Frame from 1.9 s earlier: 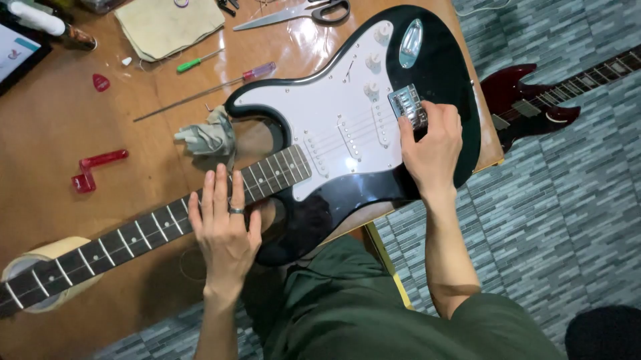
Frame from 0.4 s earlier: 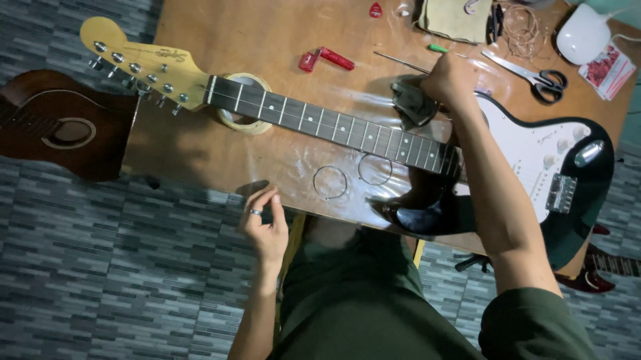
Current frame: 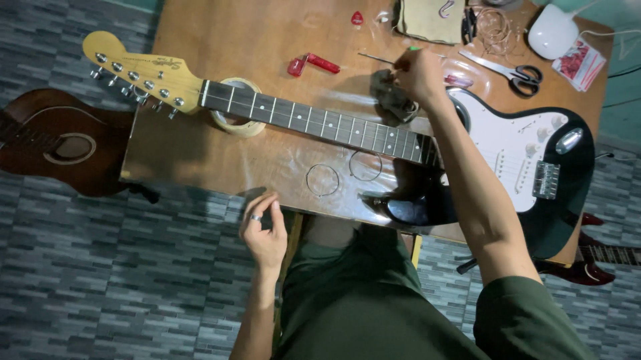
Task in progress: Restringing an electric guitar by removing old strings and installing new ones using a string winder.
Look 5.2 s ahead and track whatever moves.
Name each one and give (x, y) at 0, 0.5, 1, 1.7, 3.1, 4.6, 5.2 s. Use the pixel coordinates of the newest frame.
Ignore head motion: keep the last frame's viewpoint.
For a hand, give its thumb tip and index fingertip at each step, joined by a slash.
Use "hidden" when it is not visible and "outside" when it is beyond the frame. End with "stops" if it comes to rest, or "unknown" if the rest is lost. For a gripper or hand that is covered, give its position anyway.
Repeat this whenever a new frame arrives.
black electric guitar with white pickguard: (437, 152) (437, 152) (437, 152) (437, 152) (437, 152) (452, 198) (446, 196)
small hex key: hidden hidden hidden (558, 182) (567, 179) (558, 166) (572, 175)
left hand: (273, 202)/(276, 196) (287, 192)/(286, 185) (379, 165)/(365, 128) (514, 190)/(551, 160) (536, 176)/(556, 163) (423, 294)/(425, 289) (376, 258)/(377, 255)
right hand: (403, 77)/(394, 67) (389, 71)/(386, 77) (465, 95)/(480, 68) (553, 182)/(565, 183) (569, 182)/(572, 181) (565, 168)/(561, 173) (580, 177)/(575, 177)

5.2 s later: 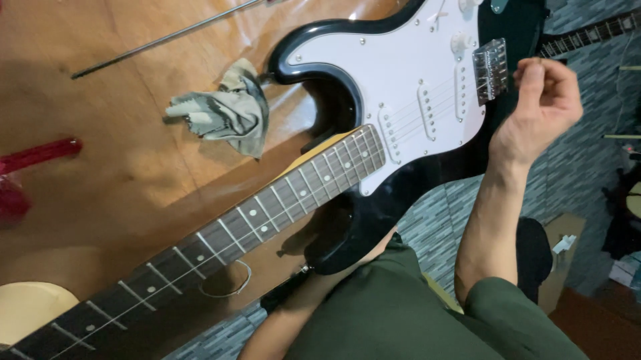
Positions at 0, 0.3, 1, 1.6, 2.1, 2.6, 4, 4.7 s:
black electric guitar with white pickguard: (373, 148) (362, 154) stops
small hex key: (525, 64) (520, 62) (521, 66) (513, 69) (514, 65) (531, 71) (527, 71) (521, 73)
left hand: (342, 245)/(340, 239) (343, 238)/(340, 234) (411, 220)/(404, 219) (415, 219)/(406, 213) (413, 233)/(414, 224) (457, 94)/(499, 58) (486, 99)/(515, 38) (473, 102)/(497, 76)
right hand: (537, 64)/(530, 65) (533, 61)/(535, 57) (536, 64)/(539, 62) (523, 68)/(528, 72) (538, 61)/(537, 67) (570, 68)/(558, 70) (563, 69)/(554, 70) (560, 70)/(548, 69)

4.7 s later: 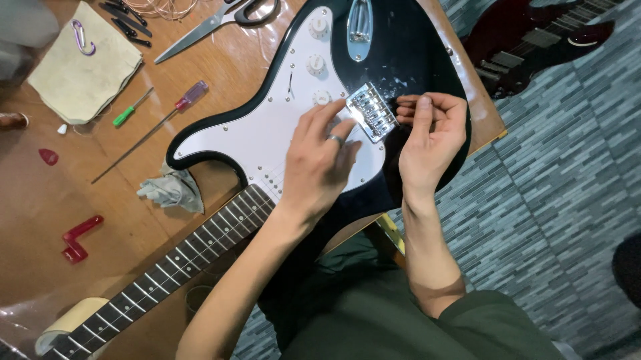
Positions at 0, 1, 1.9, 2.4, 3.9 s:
long screwdriver with purple and red handle: (159, 124) (159, 124) (159, 124) (188, 79) (460, 49)
small hex key: (409, 101) (396, 107) hidden hidden (128, 172)
left hand: (354, 142)/(353, 120) (369, 158)/(358, 122) (129, 254)/(144, 232) (141, 178)/(148, 183) (353, 110)/(382, 86)
right hand: (428, 97)/(423, 95) (410, 100)/(408, 101) (163, 128)/(156, 116) (192, 87)/(190, 77) outside

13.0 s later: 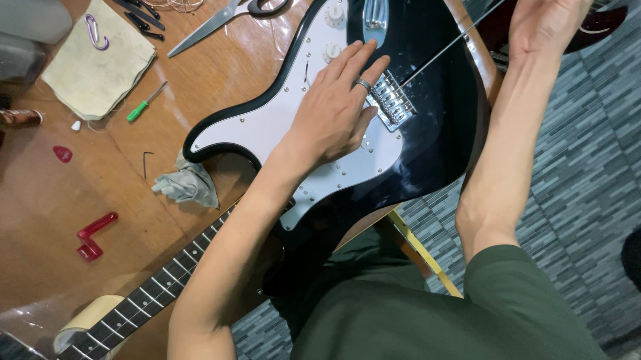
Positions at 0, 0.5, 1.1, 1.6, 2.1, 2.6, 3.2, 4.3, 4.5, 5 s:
long screwdriver with purple and red handle: hidden hidden (461, 33) (487, 19) (380, 60) (115, 174) (116, 164) (79, 230) stops
left hand: (372, 106)/(385, 58) (370, 110)/(385, 59) (389, 183)/(360, 126) (417, 163)/(393, 104) (335, 222)/(289, 185) (254, 272)/(203, 261) (248, 271)/(196, 265) (201, 304)/(196, 299) (182, 330)/(179, 325) (199, 316)/(178, 325)

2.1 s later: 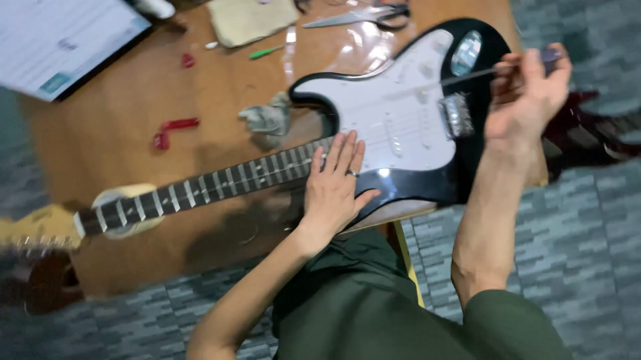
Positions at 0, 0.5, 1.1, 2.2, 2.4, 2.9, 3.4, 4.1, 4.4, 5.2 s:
long screwdriver with purple and red handle: (469, 76) (222, 87) (224, 82) (200, 100) stops
coiled guitar string: (239, 227) (239, 227) (239, 227) (239, 227) (239, 227) (235, 227) (233, 236) (255, 326) (246, 296) (192, 276)
coiled guitar string: hidden hidden hidden hidden (254, 201) (256, 198) (242, 265) (270, 319) (279, 302) (287, 309)
left hand: (379, 190)/(363, 140) (298, 202)/(268, 171) (287, 206)/(256, 176) (239, 214)/(237, 207) (210, 230)/(210, 225) (221, 233)/(203, 229) (209, 243)/(209, 242) (238, 348)/(230, 336) (226, 302)/(223, 294) (272, 303)/(271, 302)
right hand: (533, 52)/(550, 49) (250, 55)/(271, 49) (235, 71)/(247, 76) (353, 210)/(344, 200) (268, 272)/(260, 264) (257, 215)/(252, 207) (264, 265)/(266, 263) (284, 306)/(283, 307) (300, 289)/(297, 283) (317, 295)/(316, 289)

